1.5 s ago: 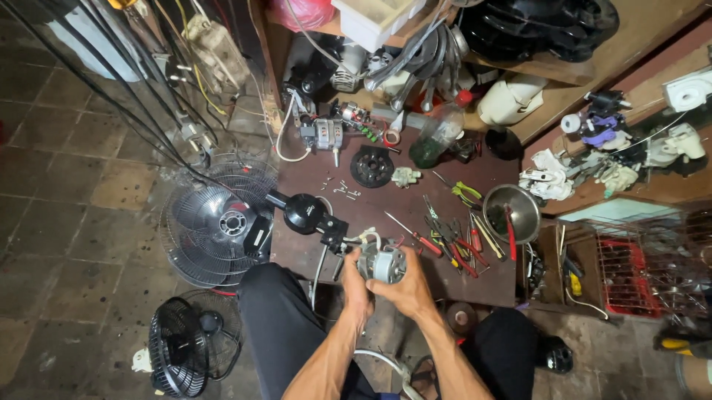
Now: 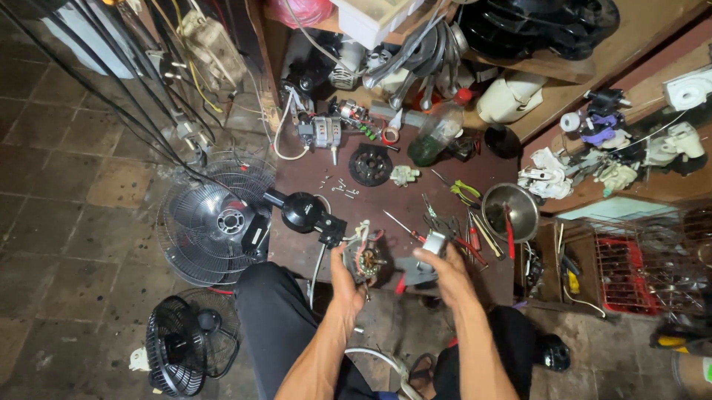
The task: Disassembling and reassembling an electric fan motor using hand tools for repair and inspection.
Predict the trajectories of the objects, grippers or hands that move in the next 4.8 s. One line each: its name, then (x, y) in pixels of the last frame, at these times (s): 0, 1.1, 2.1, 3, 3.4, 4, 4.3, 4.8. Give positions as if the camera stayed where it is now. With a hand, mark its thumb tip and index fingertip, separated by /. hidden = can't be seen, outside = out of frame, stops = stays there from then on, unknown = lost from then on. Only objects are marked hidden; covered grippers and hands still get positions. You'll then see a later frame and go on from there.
silver perforated motor end cover: (434, 246) (412, 236) stops
silver motor housing with side pin: (359, 262) (358, 249) (357, 253) (349, 256) (349, 255) (334, 253) (325, 249) (328, 241)
motor stator with copper windings: (368, 261) (374, 250) (375, 251) (374, 250) (390, 247) (390, 225) (380, 200) (380, 198)
rotor with steel shaft: (369, 263) (376, 251) hidden (358, 255) (356, 256) (338, 255) (327, 249) (330, 241)
gray cloth: (418, 274) (380, 299) (380, 298) (391, 295) (410, 289) (409, 261) (404, 231) (403, 223)
left hand: (342, 237)/(362, 247) (347, 234)/(366, 234) (349, 239)/(357, 239) (339, 235)/(350, 242) (341, 234)/(347, 244) (313, 232)/(335, 239) (297, 230)/(328, 231) (295, 231)/(330, 225)
right hand: (416, 253)/(428, 243) (352, 273)/(375, 246) (362, 275)/(381, 246) (364, 265)/(381, 239) (397, 252)/(397, 240) (408, 216)/(399, 221) (392, 198)/(391, 203) (382, 198)/(384, 194)

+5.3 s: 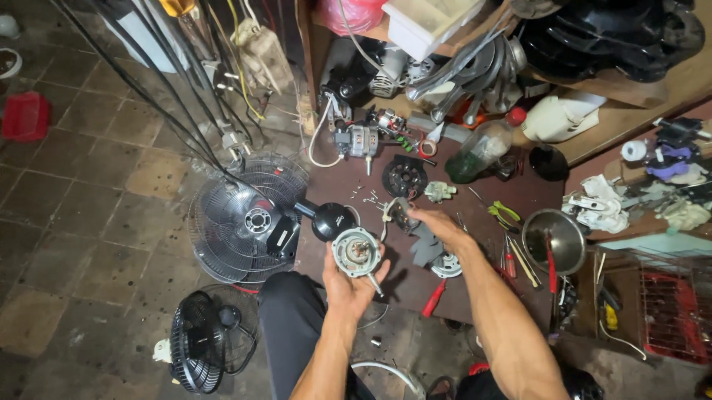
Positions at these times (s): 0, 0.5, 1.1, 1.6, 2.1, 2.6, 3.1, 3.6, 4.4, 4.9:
silver motor housing with side pin: (356, 252) (356, 252) (368, 252) (398, 261) (396, 265) (388, 262) (397, 270) (393, 271) (407, 276) (407, 276)
rotor with steel shaft: (358, 252) (359, 252) (373, 253) (406, 264) (426, 280) (493, 298) (502, 319) (506, 329) (507, 304) (491, 277)
gray cloth: (426, 246) (420, 252) (445, 289) (486, 275) stops
red-handled brush: (551, 266) (551, 266) (551, 266) (551, 266) (551, 266) (551, 266) (551, 266) (551, 266) (551, 266) (530, 257)
left hand: (326, 239)/(360, 236) (326, 239)/(358, 236) (341, 238)/(367, 234) (381, 246)/(402, 245) (380, 258)/(402, 253) (355, 248)/(398, 243) (372, 253)/(401, 256) (377, 258)/(379, 274) (514, 341)/(505, 296) (514, 296)/(493, 267)
right hand: (411, 209)/(413, 213) (401, 213)/(402, 216) (444, 245)/(443, 248) (405, 291)/(429, 258) (418, 298)/(430, 270) (481, 309)/(489, 288) (496, 327)/(499, 315) (499, 336)/(500, 328) (498, 313)/(500, 302) (520, 254)/(526, 257)

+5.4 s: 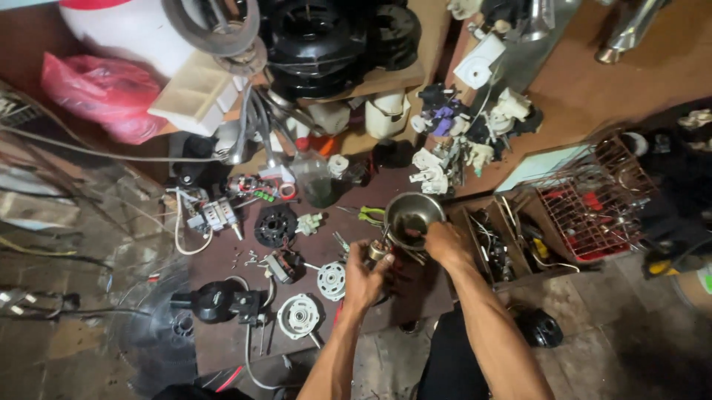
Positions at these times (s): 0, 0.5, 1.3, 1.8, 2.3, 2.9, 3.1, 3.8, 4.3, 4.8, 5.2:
rotor with steel shaft: (377, 251) (405, 229) (413, 237) (409, 243) (402, 233) (404, 223) (402, 223) (406, 221) (408, 222) (403, 222) (406, 229)
red-handled brush: (423, 234) (432, 231) (440, 229) (436, 230) (444, 227) (435, 222) (436, 218) (437, 222) (437, 224) (435, 226) (432, 217)
left hand: (396, 256)/(376, 243) (415, 238)/(398, 228) (409, 231)/(418, 234) (400, 234)/(411, 245) (392, 226)/(397, 231) (409, 215)/(405, 219) (397, 215)/(399, 222) (401, 211)/(407, 213) (399, 213)/(402, 214) (402, 216)/(406, 214) (411, 227)/(407, 217)
right hand: (425, 240)/(435, 241) (437, 239)/(441, 239) (449, 237)/(446, 234) (443, 233)/(442, 232) (456, 235)/(455, 233) (449, 223)/(448, 222) (451, 221)/(452, 222) (448, 225)/(447, 224) (446, 228)/(445, 226) (446, 229)/(445, 227) (446, 217)/(446, 215)

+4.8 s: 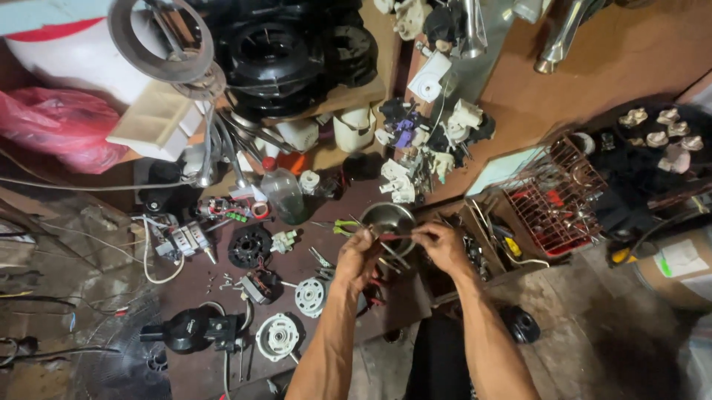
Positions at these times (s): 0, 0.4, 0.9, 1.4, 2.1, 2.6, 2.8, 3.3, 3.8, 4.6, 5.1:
rotor with steel shaft: (372, 236) (375, 242) (381, 249) (368, 272) (293, 332) (320, 336) (320, 340) (308, 346) (322, 366) (330, 383) (323, 384)
gray cloth: (360, 302) (360, 302) (360, 302) (352, 303) (340, 305) (335, 386) (333, 391) (315, 392) outside (330, 394) (316, 382)
red-handled brush: (400, 237) (394, 228) (402, 222) (401, 232) (389, 242) stops
left hand: (370, 230)/(374, 227) (379, 239)/(376, 230) (381, 243)/(381, 230) (357, 267)/(359, 250) (279, 339)/(290, 318) (310, 344)/(312, 326) (311, 355)/(313, 331) (302, 366)/(295, 337) outside/(292, 348) outside/(333, 355) (338, 397)/(282, 354)
right hand: (414, 238)/(412, 236) (411, 226)/(411, 225) (411, 223)/(415, 222) (407, 231)/(410, 231) (352, 302)/(355, 291) (331, 356)/(326, 350) (336, 358)/(331, 360) (328, 369)/(325, 367) (350, 356)/(336, 358) (344, 368)/(335, 369) (325, 361)/(329, 370)

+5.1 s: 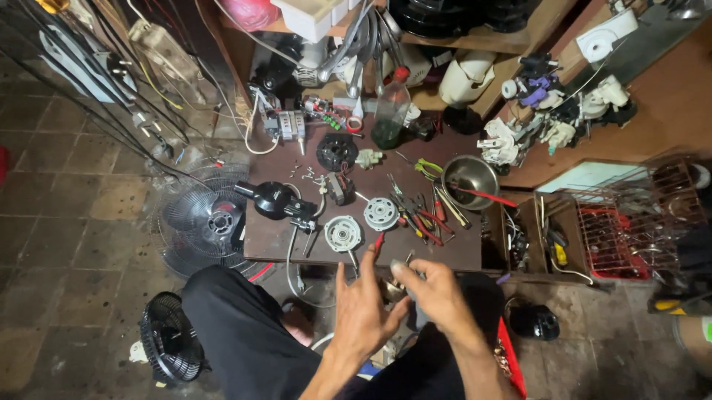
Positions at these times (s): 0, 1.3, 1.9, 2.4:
gray cloth: (403, 278) (413, 283) (413, 290) (411, 292)
left hand: (405, 302)/(372, 245) (384, 292)/(383, 302) (413, 300)/(396, 279) (402, 295)/(407, 277)
right hand: (398, 271)/(396, 281) (419, 284)/(403, 277) (423, 289)/(421, 274) (416, 282)/(403, 277)

